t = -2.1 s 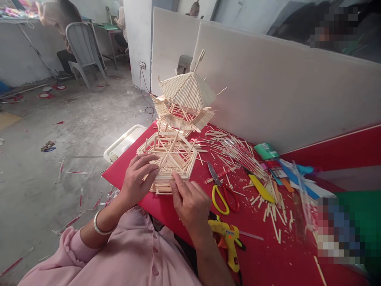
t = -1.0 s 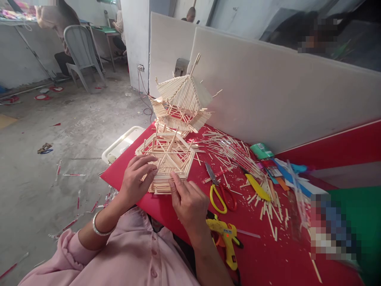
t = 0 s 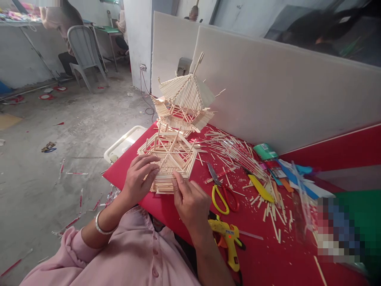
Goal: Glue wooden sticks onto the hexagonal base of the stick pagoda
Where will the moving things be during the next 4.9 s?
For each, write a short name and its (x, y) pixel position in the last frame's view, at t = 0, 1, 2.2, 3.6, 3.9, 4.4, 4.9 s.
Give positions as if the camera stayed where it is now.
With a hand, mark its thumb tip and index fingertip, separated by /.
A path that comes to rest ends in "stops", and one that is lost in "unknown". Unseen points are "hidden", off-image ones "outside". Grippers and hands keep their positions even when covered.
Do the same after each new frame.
left hand: (156, 169)/(159, 172) (155, 169)/(159, 171) (159, 168)/(162, 163) stops
right hand: (174, 181)/(175, 171) (178, 180)/(175, 170) (184, 171)/(181, 155) (180, 170)/(176, 160) (181, 171)/(177, 161) stops

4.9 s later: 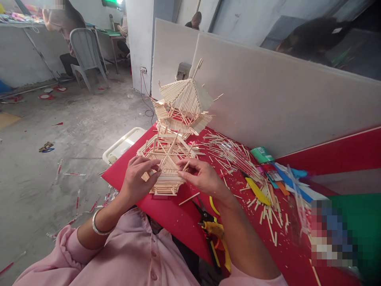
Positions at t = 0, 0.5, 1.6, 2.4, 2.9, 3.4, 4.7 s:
left hand: (158, 170)/(161, 166) (158, 170)/(161, 166) (158, 170)/(161, 166) (157, 170)/(160, 165) (156, 179)/(159, 166) (147, 190)/(145, 194) (143, 181)/(146, 176)
right hand: (179, 172)/(176, 165) (179, 172)/(176, 165) (180, 172)/(176, 166) (179, 171)/(176, 165) (189, 174)/(184, 161) (183, 195)/(184, 178) (160, 205)/(159, 184)

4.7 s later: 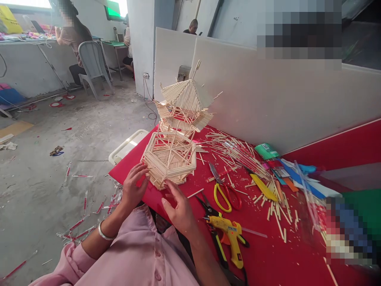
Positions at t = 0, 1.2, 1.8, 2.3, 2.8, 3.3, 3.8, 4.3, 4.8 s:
thin wooden stick: (195, 193) (195, 193) (195, 193) (195, 193) (195, 193) (195, 193) (181, 188) (167, 184) (163, 169)
left hand: (148, 176)/(150, 172) (154, 174)/(154, 174) (148, 174)/(150, 172) (146, 177)/(146, 180) (155, 190)/(148, 203) (164, 192)/(163, 197) (170, 203)/(173, 206) (152, 181)/(153, 178) (148, 165)/(150, 161)
right hand: (165, 198)/(163, 179) (180, 189)/(185, 176) (176, 194)/(179, 179) (175, 196)/(175, 183) (211, 206)/(207, 204) (211, 201)/(206, 201) (187, 196)/(182, 200) (182, 194)/(182, 191) (180, 174)/(179, 169)

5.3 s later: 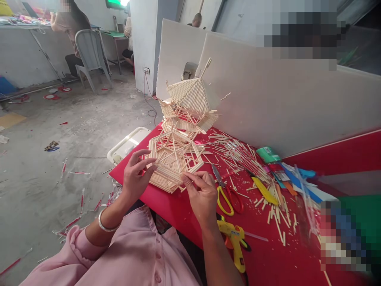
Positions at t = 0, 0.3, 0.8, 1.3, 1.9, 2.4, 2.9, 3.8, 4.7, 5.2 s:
thin wooden stick: (168, 170) (169, 171) (180, 197) (234, 185) hidden hidden hidden hidden hidden hidden
long wooden stick: hidden hidden hidden hidden hidden (236, 164) (211, 211) (163, 174) (201, 204) (213, 197)
left hand: (154, 165)/(157, 162) (155, 167)/(156, 164) (168, 196)/(167, 199) (204, 211)/(205, 200) (222, 204)/(220, 193) (234, 211)/(232, 205) (183, 212)/(191, 211) (148, 168)/(150, 171) (184, 205)/(190, 205) (198, 201)/(203, 201)
right hand: (184, 176)/(182, 172) (184, 177)/(183, 175) (193, 195)/(189, 195) (240, 178)/(239, 187) (205, 152)/(207, 147) (240, 166)/(237, 168) (182, 221)/(176, 222) (204, 183)/(199, 179) (227, 187)/(223, 186) (233, 172)/(230, 171)

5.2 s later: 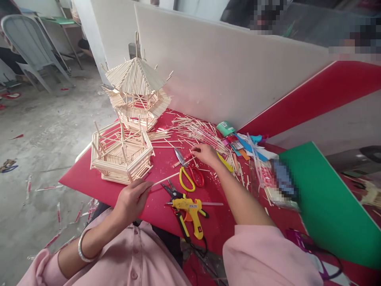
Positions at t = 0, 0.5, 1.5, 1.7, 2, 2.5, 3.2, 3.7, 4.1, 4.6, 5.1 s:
long wooden stick: (164, 180) (165, 180) (106, 165) (107, 165) (107, 163) (106, 163) (107, 163) (108, 162) (108, 162) (109, 162) (105, 164)
left hand: (148, 187)/(155, 186) (149, 186)/(155, 184) (83, 165)/(86, 168) (84, 162)/(89, 164) (83, 159)/(90, 162) (82, 155)/(89, 159) (86, 158)/(89, 160) (87, 157)/(91, 159) (89, 157)/(91, 158) (89, 157)/(92, 158) (82, 163)/(85, 164)
right hand: (193, 151)/(192, 151) (197, 143)/(195, 143) (129, 164)/(129, 165) (129, 165)/(129, 166) (129, 165)/(129, 165) (127, 167)/(126, 166) (126, 168)/(126, 166) (126, 166)/(127, 165) (127, 165)/(126, 160) (127, 165)/(125, 160) (126, 170)/(125, 163)

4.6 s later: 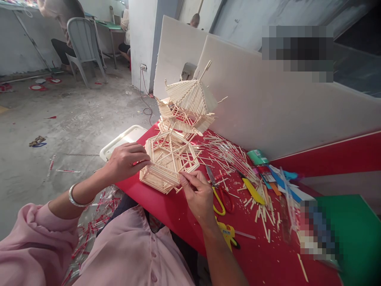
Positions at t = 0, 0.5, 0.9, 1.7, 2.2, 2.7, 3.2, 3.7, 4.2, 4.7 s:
long wooden stick: (165, 170) (165, 172) (178, 205) (194, 206) (213, 200) (211, 194) (204, 202) (169, 180) (165, 173) (164, 172)
short wooden stick piece: hidden hidden hidden hidden hidden hidden (219, 186) (180, 196) (178, 191) (175, 190)
left hand: (151, 162)/(150, 162) (147, 166)/(147, 167) (157, 200)/(161, 202) (180, 205)/(182, 206) (201, 202)/(200, 205) (200, 198)/(199, 201) (206, 211)/(201, 212) (183, 199)/(175, 209) (177, 187)/(174, 200) (177, 185)/(166, 204)
right hand: (182, 177)/(178, 171) (184, 183)/(180, 174) (207, 221)/(200, 215) (244, 198)/(245, 199) (231, 188)/(226, 186) (226, 187)/(224, 184) (223, 185)/(222, 186) (186, 203)/(185, 210) (183, 194)/(179, 193) (182, 192)/(176, 188)

